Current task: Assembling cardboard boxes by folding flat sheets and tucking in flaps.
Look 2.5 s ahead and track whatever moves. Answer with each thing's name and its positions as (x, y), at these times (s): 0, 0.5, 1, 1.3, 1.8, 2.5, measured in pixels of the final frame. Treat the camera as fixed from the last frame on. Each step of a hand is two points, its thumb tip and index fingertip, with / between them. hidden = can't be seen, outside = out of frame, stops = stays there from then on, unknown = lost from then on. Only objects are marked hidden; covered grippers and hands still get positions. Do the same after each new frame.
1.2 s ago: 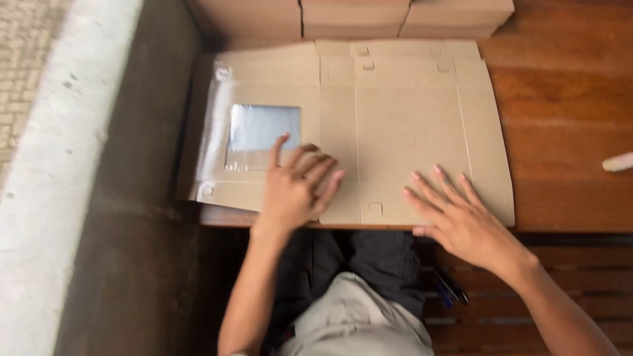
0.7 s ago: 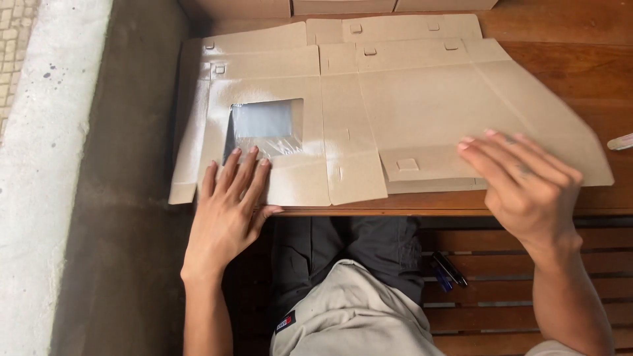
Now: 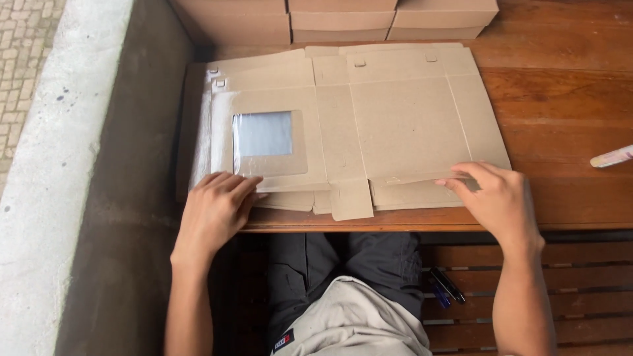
flat cardboard box sheet with clear window: (348, 129) (339, 129) (334, 131) (338, 130) (341, 125) (338, 133)
left hand: (255, 193)/(258, 181) (217, 196)/(213, 189) (245, 218)/(232, 191) (331, 229)/(321, 187) (349, 205)/(337, 193) (389, 162)/(392, 114)
right hand: (442, 180)/(454, 175) (468, 189)/(454, 173) (454, 195)/(443, 177) (449, 192)/(435, 183) (439, 169)/(443, 147) (422, 153)/(420, 144)

